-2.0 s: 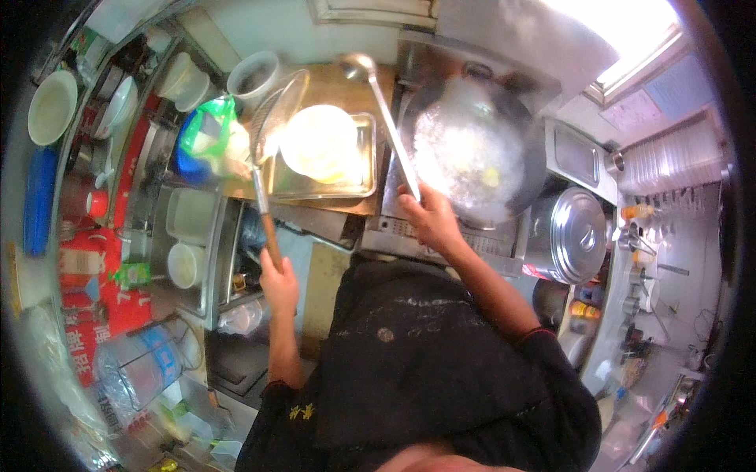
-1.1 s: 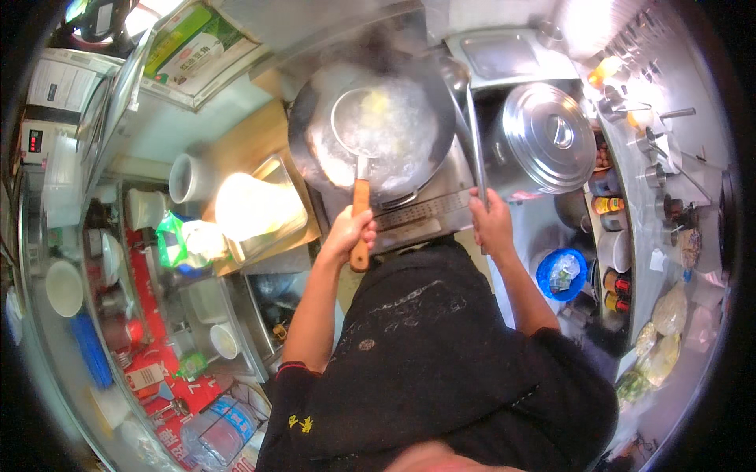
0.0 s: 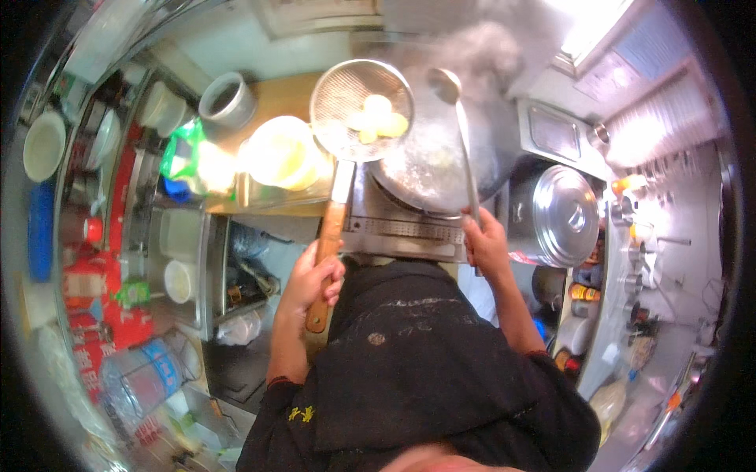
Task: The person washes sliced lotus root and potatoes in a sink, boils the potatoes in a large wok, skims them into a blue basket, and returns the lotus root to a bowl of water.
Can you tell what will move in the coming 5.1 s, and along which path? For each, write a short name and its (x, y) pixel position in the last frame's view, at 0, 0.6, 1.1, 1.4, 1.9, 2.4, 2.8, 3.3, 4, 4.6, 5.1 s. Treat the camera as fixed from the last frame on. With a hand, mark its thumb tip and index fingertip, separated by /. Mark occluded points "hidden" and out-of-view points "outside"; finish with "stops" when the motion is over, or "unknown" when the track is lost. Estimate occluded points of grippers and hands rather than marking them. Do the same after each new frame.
wire skimmer with wooden handle: (347, 159) (238, 175) (307, 125) (372, 127) (453, 181) (415, 161) (264, 166) (235, 165) (406, 168) (404, 181) (404, 181)
long steel ladle: (464, 144) (348, 120) (490, 131) (519, 184) (534, 188) (519, 173) (410, 124) (334, 141) (475, 176) (445, 181) (419, 204)
green and white plastic food bag: (197, 159) (197, 159) (197, 159) (197, 159) (197, 159) (197, 159) (197, 159) (197, 159) (197, 159) (196, 156) (147, 143)
left hand: (335, 255)/(339, 245) (267, 264)/(250, 249) (305, 230)/(295, 215) (365, 193)/(357, 188) (415, 222)/(422, 225) (380, 224)/(389, 220) (285, 268)/(275, 252) (251, 263)/(237, 243) (395, 206)/(400, 210) (204, 172)/(186, 156) (152, 146)/(151, 136)
right hand: (465, 220)/(463, 212) (345, 192)/(345, 188) (475, 195)/(473, 188) (504, 228)/(501, 221) (515, 236)/(514, 229) (504, 223)/(503, 215) (415, 198)/(411, 191) (334, 210)/(335, 207) (463, 225)/(463, 220) (467, 223)/(480, 214) (432, 193)/(435, 184)

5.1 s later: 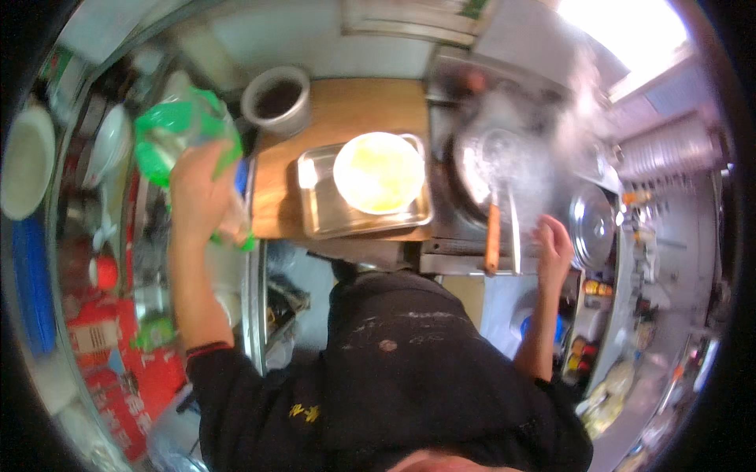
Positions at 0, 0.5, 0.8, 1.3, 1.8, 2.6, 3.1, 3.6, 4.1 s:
green and white plastic food bag: (191, 151) (508, 183) (544, 173) (554, 163) (592, 143) (565, 284) (554, 345) (536, 331) (538, 331)
left hand: (228, 160)/(224, 145) (524, 120)/(509, 78) (554, 152)/(530, 143) (555, 139)/(553, 144) (615, 131)/(574, 105) (551, 305)/(560, 298) (520, 264)/(516, 256) (516, 264)/(513, 245) (509, 262)/(509, 243)
right hand: (543, 228)/(542, 219) (554, 198)/(530, 184) (582, 204)/(572, 191) (590, 169)/(586, 157) (633, 161)/(629, 153) (570, 307)/(562, 290) (550, 352)/(555, 350) (527, 328)/(535, 324) (531, 325)/(538, 321)

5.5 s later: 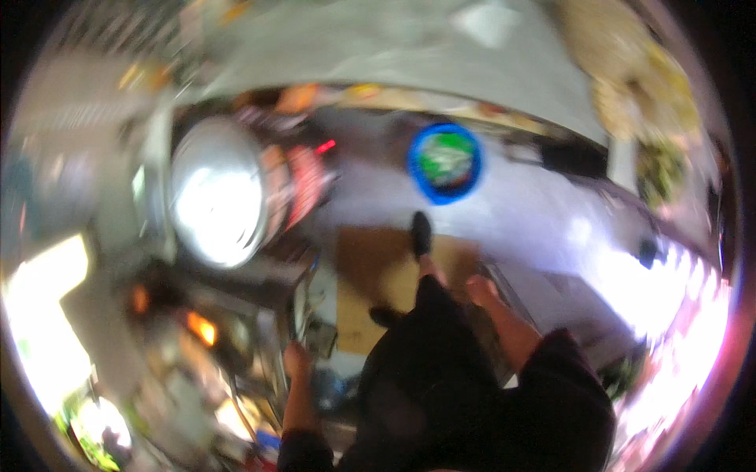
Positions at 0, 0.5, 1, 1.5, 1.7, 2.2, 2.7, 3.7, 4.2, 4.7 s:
wire skimmer with wooden handle: (234, 401) (234, 401) (234, 401) (222, 396) (218, 397) (201, 412) (213, 387) (222, 389) stops
long steel ladle: (238, 397) (238, 397) (226, 393) (208, 383) (198, 386) (198, 366) (211, 377) (227, 366) (222, 405) (218, 436)
left hand: (314, 353)/(310, 354) (327, 402)/(332, 402) (282, 468)/(277, 451) (232, 407)/(239, 400) (239, 403)/(241, 400) (258, 429)/(242, 428) (259, 397)/(244, 398) (309, 430)/(308, 428) (249, 420)/(242, 416) (244, 411)/(240, 405)
right hand: (478, 290)/(479, 290) (410, 290)/(411, 285) (232, 375)/(244, 382) (232, 366)/(231, 359) (231, 372)/(222, 361) (227, 349)/(217, 339) (237, 363)/(221, 351) (250, 356)/(243, 346) (238, 407)/(223, 392) (262, 455)/(259, 444)

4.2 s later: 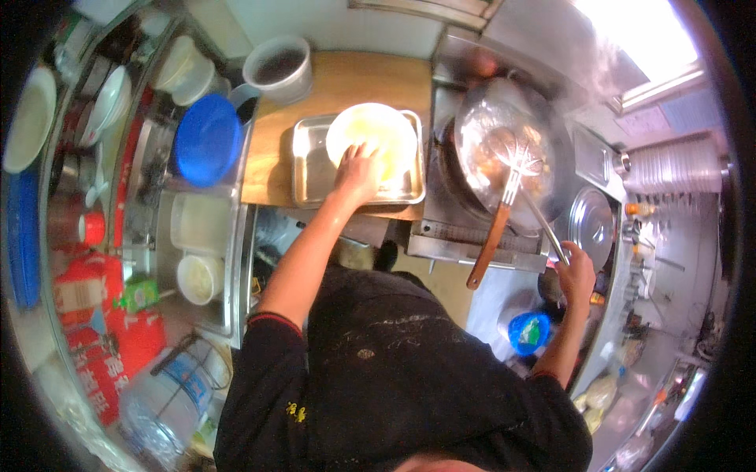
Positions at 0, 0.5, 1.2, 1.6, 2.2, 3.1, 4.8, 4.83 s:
long steel ladle: (541, 218) (567, 243) (386, 175) (379, 183) (379, 175) (379, 187) (543, 224) (543, 224)
white plastic tub: (372, 144) (371, 147) (381, 149) (380, 147) (382, 147) (387, 148) (384, 137) (384, 137)
blue plastic colander basket: (208, 139) (208, 139) (208, 139) (208, 139) (208, 139) (208, 139) (456, 134) (465, 134)
left hand: (375, 166)/(376, 152) (371, 149)/(375, 142) (353, 160)/(340, 126) (356, 159)/(343, 126) (357, 158)/(343, 126) (353, 160)/(343, 129) (438, 222)/(455, 205) (434, 221)/(450, 201)
right hand: (561, 264)/(569, 245) (554, 315)/(557, 305) (401, 237)/(407, 207) (388, 212)/(394, 222) (411, 255)/(416, 231) (399, 237)/(405, 213) (486, 210)/(478, 206) (485, 214)/(481, 210)

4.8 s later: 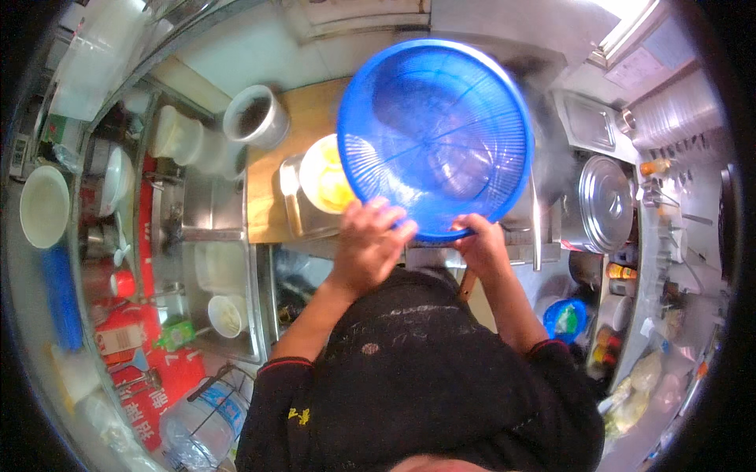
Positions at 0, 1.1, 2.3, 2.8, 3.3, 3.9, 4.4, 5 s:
white plastic tub: (325, 175) (346, 174) (425, 135) (435, 104) (460, 89) (513, 81) (520, 45) (515, 33)
blue plastic colander basket: (435, 139) (520, 181) (490, 130) (488, 126) (480, 113) (477, 112) (483, 104) (483, 111)
batch of yellow potato slices: (333, 184) (351, 180) (420, 140) (433, 113) (486, 111) (525, 137) (542, 131) (535, 131)
left hand: (395, 241)/(402, 220) (343, 205)/(354, 199) (367, 148)/(370, 150) (395, 101)/(394, 104) (440, 64)/(434, 66) (473, 114)/(497, 84) (496, 71)/(485, 34) (503, 80)/(485, 50)
right hand: (461, 220)/(458, 216) (529, 258)/(531, 249) (539, 184)/(545, 172) (538, 182)/(543, 172) (526, 167)/(547, 159) (521, 148)/(517, 137) (534, 171)/(526, 158) (536, 179)/(523, 169)

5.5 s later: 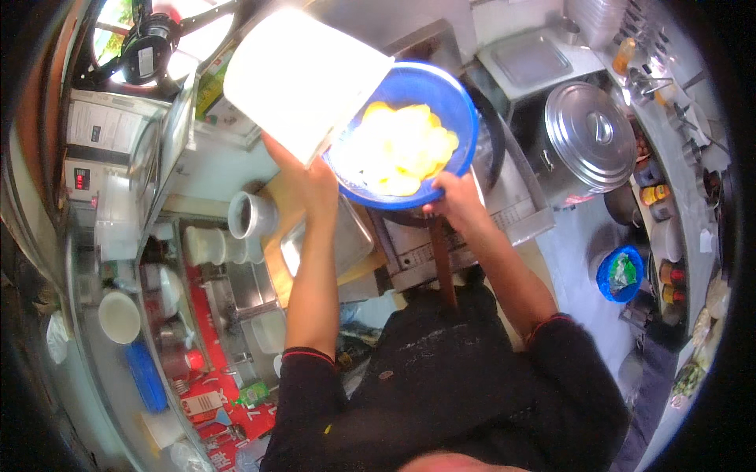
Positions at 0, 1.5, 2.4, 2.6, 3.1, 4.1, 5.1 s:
white plastic tub: (307, 85) (278, 391) (291, 367) (298, 366) (296, 364) (275, 383) (275, 383)
blue plastic colander basket: (402, 136) (358, 179) (268, 277) (261, 282) (251, 301) (271, 363) (277, 357)
batch of yellow potato slices: (402, 147) (370, 157) (283, 265) (277, 269) (268, 287) (289, 350) (293, 355)
left hand: (310, 145)/(271, 126) (290, 387)/(295, 380) (301, 379)/(312, 376) (311, 375)/(322, 372) (304, 370)/(312, 362) (291, 377)/(297, 364) (304, 366)/(314, 359)
right hand: (434, 178)/(429, 179) (395, 208)/(395, 203) (284, 274)/(285, 270) (271, 274)/(271, 274) (258, 296)/(256, 291) (247, 378)/(248, 373) (237, 368)/(238, 365)

